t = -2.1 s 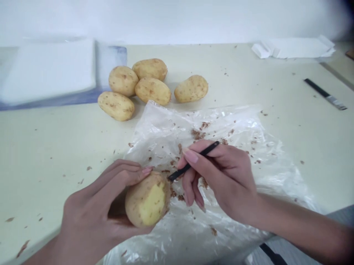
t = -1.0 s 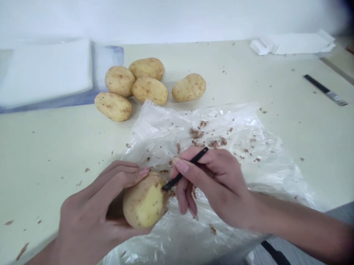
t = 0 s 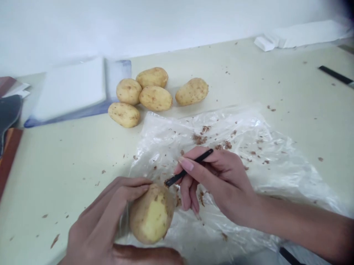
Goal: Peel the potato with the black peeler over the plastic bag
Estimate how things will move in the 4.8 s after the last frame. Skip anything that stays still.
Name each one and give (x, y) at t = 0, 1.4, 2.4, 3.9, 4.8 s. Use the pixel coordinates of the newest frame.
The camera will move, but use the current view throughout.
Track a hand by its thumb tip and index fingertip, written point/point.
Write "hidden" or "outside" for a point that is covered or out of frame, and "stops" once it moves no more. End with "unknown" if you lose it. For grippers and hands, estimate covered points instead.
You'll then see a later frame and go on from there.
thin black peeler: (189, 167) (189, 165) (189, 166) (194, 168) (188, 160)
right hand: (180, 160)/(173, 179) (180, 168)/(176, 179) (180, 167)/(175, 181) (183, 163)/(175, 177) (180, 160)/(176, 177)

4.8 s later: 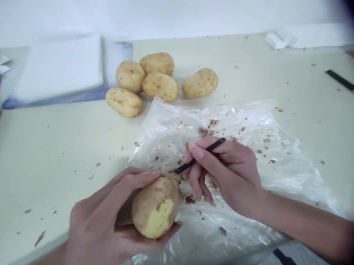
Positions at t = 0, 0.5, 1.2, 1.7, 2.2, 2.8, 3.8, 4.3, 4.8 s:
thin black peeler: (200, 156) (203, 179) (199, 178) (202, 159) (206, 168) (201, 164) (199, 166) (204, 171) (199, 163)
left hand: (171, 216)/(153, 175) (171, 220)/(150, 177) (173, 217)/(157, 179) (174, 219)/(154, 179) (170, 227)/(150, 181) (169, 221)/(153, 178) (168, 223)/(153, 181) unknown
right hand: (194, 156)/(184, 175) (192, 162)/(181, 183) (191, 162)/(181, 182) (192, 158)/(184, 178) (192, 159)/(182, 180) (189, 163)/(182, 179) (190, 166)/(182, 183) (191, 160)/(180, 180) (192, 159)/(184, 178)

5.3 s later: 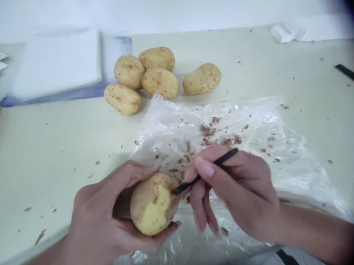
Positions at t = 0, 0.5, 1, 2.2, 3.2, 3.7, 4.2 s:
partly peeled potato: (154, 204) (154, 204) (154, 204) (154, 204) (155, 207) (155, 198) (137, 182)
thin black peeler: (206, 171) (207, 156) (200, 171) (203, 179) (212, 156) (260, 138) (231, 136)
left hand: (173, 201)/(149, 164) (171, 220)/(149, 175) (174, 217)/(150, 176) (168, 217)/(146, 175) (173, 219)/(153, 175) (165, 221)/(154, 172) (157, 208)/(143, 141)
right hand: (193, 157)/(183, 177) (195, 158)/(186, 176) (191, 158)/(181, 178) (192, 161)/(182, 181) (195, 148)/(187, 168) unknown

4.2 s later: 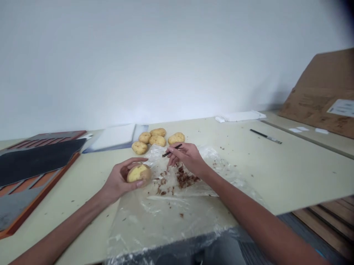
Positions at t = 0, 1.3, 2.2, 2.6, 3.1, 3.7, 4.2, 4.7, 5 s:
partly peeled potato: (139, 175) (143, 186) (168, 180) (164, 179) (163, 178) (148, 179) (141, 169) (146, 179) (146, 179)
thin black peeler: (172, 150) (176, 152) (191, 148) (189, 150) (191, 147) (189, 148) (184, 137) (191, 136) (197, 137)
clear plastic bag: (183, 199) (183, 199) (183, 199) (183, 199) (183, 199) (183, 199) (185, 182) (183, 185) (187, 187)
left hand: (145, 182)/(145, 161) (148, 200)/(151, 158) (178, 190)/(171, 157) (172, 191)/(165, 150) (172, 184)/(162, 156) (150, 187)/(157, 167) (146, 175)/(146, 158) (150, 186)/(151, 167) (150, 186)/(151, 167)
right hand: (167, 148)/(165, 155) (169, 148)/(170, 154) (189, 142)/(184, 149) (187, 144)/(183, 152) (189, 142)/(184, 149) (186, 141)/(184, 153) (182, 132)/(181, 139) (189, 128)/(187, 137) (195, 130)/(193, 138)

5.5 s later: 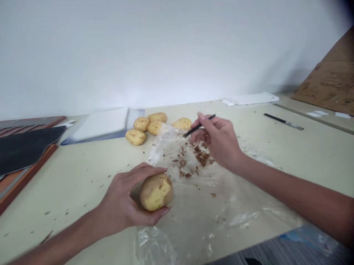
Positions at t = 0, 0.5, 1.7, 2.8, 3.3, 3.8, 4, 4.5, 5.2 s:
partly peeled potato: (156, 192) (163, 192) (158, 202) stops
thin black peeler: (199, 126) (185, 164) (178, 169) (179, 170) (182, 166) (181, 163) (180, 175) (180, 157) (181, 163)
left hand: (164, 207)/(163, 173) (170, 215)/(167, 171) (172, 227)/(170, 176) (169, 226)/(167, 179) (171, 225)/(167, 178) (170, 218)/(167, 178) (170, 217)/(168, 178) (172, 217)/(169, 175) (169, 222)/(167, 173)
right hand: (197, 113)/(191, 127) (177, 159)/(173, 168) (172, 164)/(171, 177) (175, 170)/(174, 179) (175, 167)/(173, 176) (174, 169)/(174, 179) (173, 169)/(171, 181) (169, 158)/(164, 179) (175, 164)/(175, 175)

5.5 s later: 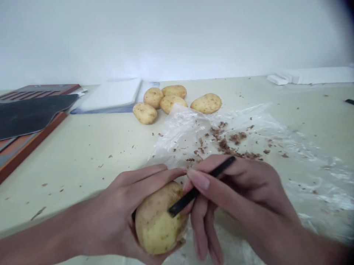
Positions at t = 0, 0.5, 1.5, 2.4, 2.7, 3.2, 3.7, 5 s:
thin black peeler: (202, 185) (209, 174) (210, 178) (215, 167) (218, 170) (214, 164) (209, 178) (219, 157)
left hand: (178, 255)/(185, 177) (179, 247)/(189, 171) (178, 249)/(189, 170) (180, 250)/(194, 169) (179, 256)/(192, 168) (177, 249)/(192, 164) (175, 252)/(197, 163) (173, 248)/(188, 163)
right hand: (198, 169)/(189, 193) (193, 182)/(190, 193) (196, 184)/(188, 193) (201, 158)/(189, 179) (202, 165)/(192, 189) (197, 170)/(197, 191) (207, 119)/(177, 165) (197, 132)/(171, 171)

